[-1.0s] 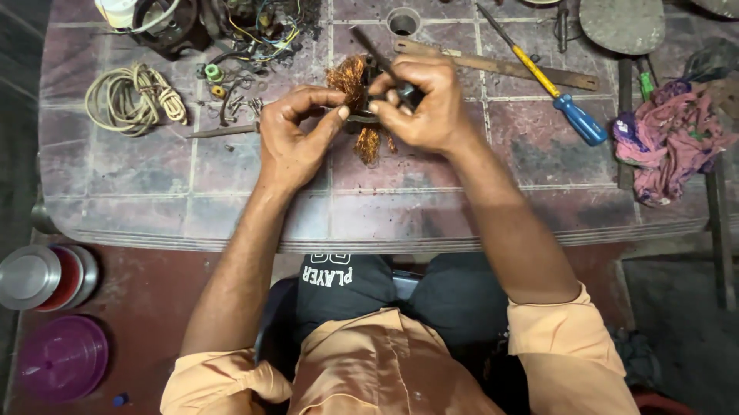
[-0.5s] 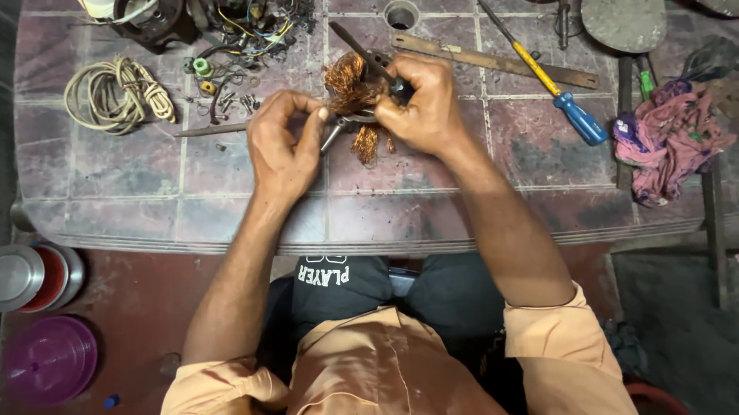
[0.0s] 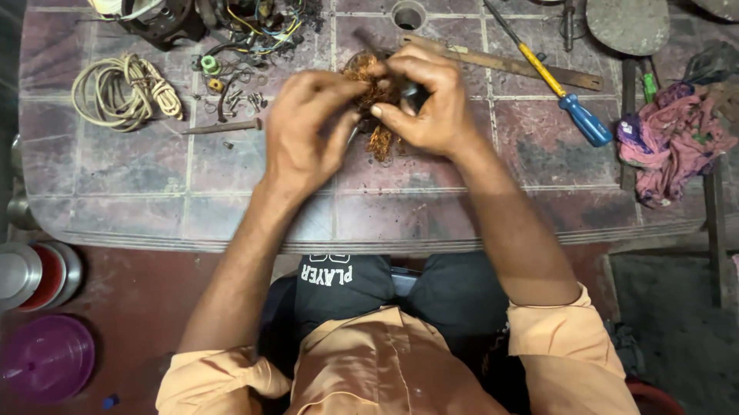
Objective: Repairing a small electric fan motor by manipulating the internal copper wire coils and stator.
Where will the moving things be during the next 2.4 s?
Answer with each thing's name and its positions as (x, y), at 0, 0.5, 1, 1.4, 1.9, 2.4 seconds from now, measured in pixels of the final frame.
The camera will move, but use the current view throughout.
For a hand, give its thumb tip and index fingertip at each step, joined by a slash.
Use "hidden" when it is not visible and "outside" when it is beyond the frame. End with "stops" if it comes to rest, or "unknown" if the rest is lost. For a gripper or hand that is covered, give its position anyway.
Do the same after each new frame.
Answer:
fan motor stator with copper coils: (367, 88) (377, 88) (389, 98) (328, 147) (395, 123) (454, 96)
black-handled screwdriver: (387, 65) (398, 51) (404, 70) (427, 120) (476, 98) (519, 77)
left hand: (354, 111)/(348, 90) (352, 111)/(338, 119) (384, 109)/(372, 85) (317, 159)/(314, 147) (383, 145)/(375, 116) (457, 105)/(443, 51)
right hand: (381, 101)/(384, 74) (395, 86)/(394, 73) (416, 103)/(417, 89) (408, 150)/(415, 124) (449, 73)/(459, 44) (562, 77)/(561, 69)

